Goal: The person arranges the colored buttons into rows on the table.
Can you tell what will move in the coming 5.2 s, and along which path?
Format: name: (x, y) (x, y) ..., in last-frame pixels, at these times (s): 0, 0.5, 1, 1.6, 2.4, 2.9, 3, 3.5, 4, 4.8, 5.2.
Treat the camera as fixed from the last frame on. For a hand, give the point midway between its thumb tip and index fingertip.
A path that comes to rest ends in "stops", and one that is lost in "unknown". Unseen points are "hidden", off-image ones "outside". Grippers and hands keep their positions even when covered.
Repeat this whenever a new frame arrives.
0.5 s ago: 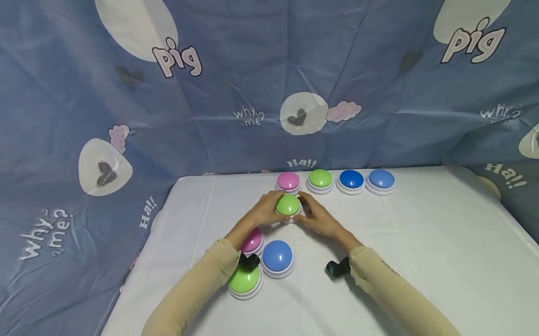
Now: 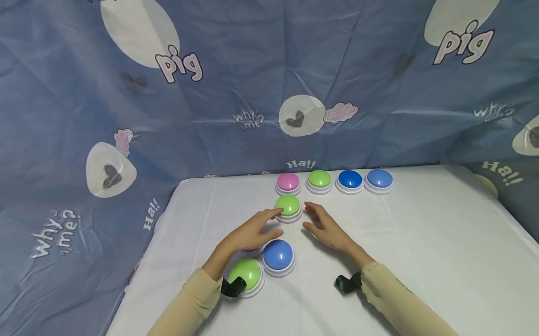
light blue button with white base: (278, 256) (278, 256) (278, 257) (278, 257) (283, 251) (294, 238) (295, 235) (307, 218) (318, 202) (323, 202) (324, 205)
left hand: (277, 222) (274, 258) (275, 258) (275, 257) (280, 254) (289, 239) (292, 235) (304, 218) (314, 202) (321, 201) (322, 204)
right hand: (298, 214) (295, 238) (293, 254) (287, 258) (288, 251) (297, 237) (300, 234) (310, 220) (319, 204) (325, 202) (326, 204)

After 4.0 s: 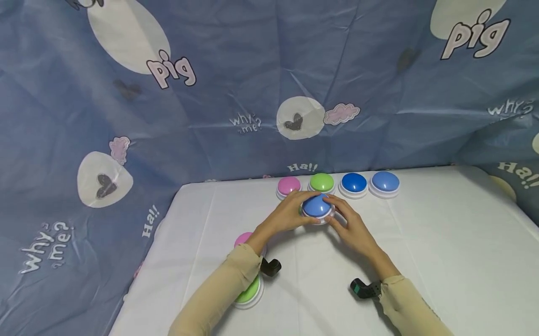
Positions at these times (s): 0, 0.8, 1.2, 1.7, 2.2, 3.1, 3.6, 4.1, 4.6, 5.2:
green button with white base: (246, 289) (246, 289) (246, 289) (246, 289) (246, 289) (246, 289) (244, 286) (245, 285) (250, 275) (281, 238)
left hand: (315, 208) (322, 206) (324, 209) (320, 206) (265, 217) (233, 284) (233, 285) (234, 284) (238, 274) (269, 238)
right hand: (319, 210) (326, 208) (328, 210) (327, 210) (337, 213) (251, 282) (246, 285) (246, 283) (252, 274) (286, 237)

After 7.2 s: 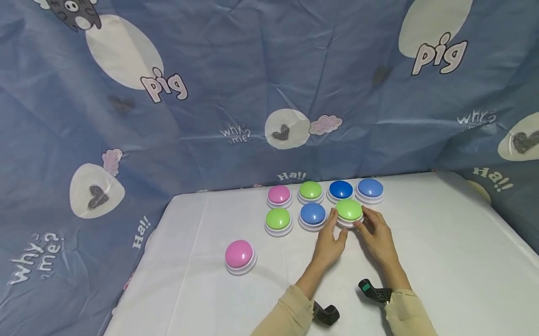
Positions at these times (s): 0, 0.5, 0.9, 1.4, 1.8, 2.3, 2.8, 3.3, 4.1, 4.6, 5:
pink button with white base: (240, 256) (240, 256) (240, 256) (240, 256) (240, 256) (240, 256) (240, 256) (240, 256) (239, 256) (243, 255) (252, 250)
left hand: (336, 219) (337, 224) (336, 226) (336, 225) (334, 226) (286, 228) (232, 244) (226, 256) (232, 257) (236, 257) (245, 252)
right hand: (353, 214) (353, 214) (353, 215) (352, 214) (354, 215) (339, 213) (266, 253) (245, 256) (245, 258) (247, 256) (254, 250)

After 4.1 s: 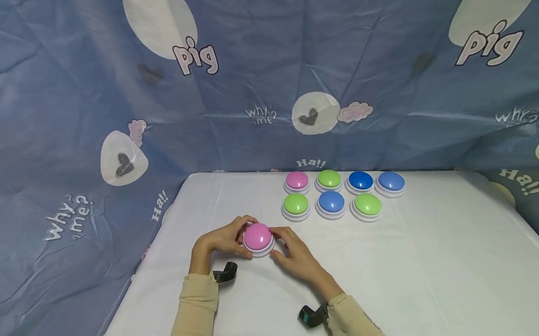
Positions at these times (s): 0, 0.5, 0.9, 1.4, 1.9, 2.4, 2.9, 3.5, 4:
pink button with white base: (258, 239) (262, 238) (271, 234) (287, 221) (315, 205) (339, 198) (355, 195) (376, 193) (396, 196)
left hand: (250, 239) (254, 239) (264, 235) (280, 221) (304, 205) (328, 198) (343, 198) (364, 195) (384, 196)
right hand: (264, 241) (266, 239) (274, 234) (291, 220) (320, 205) (345, 198) (360, 196) (383, 196) (402, 198)

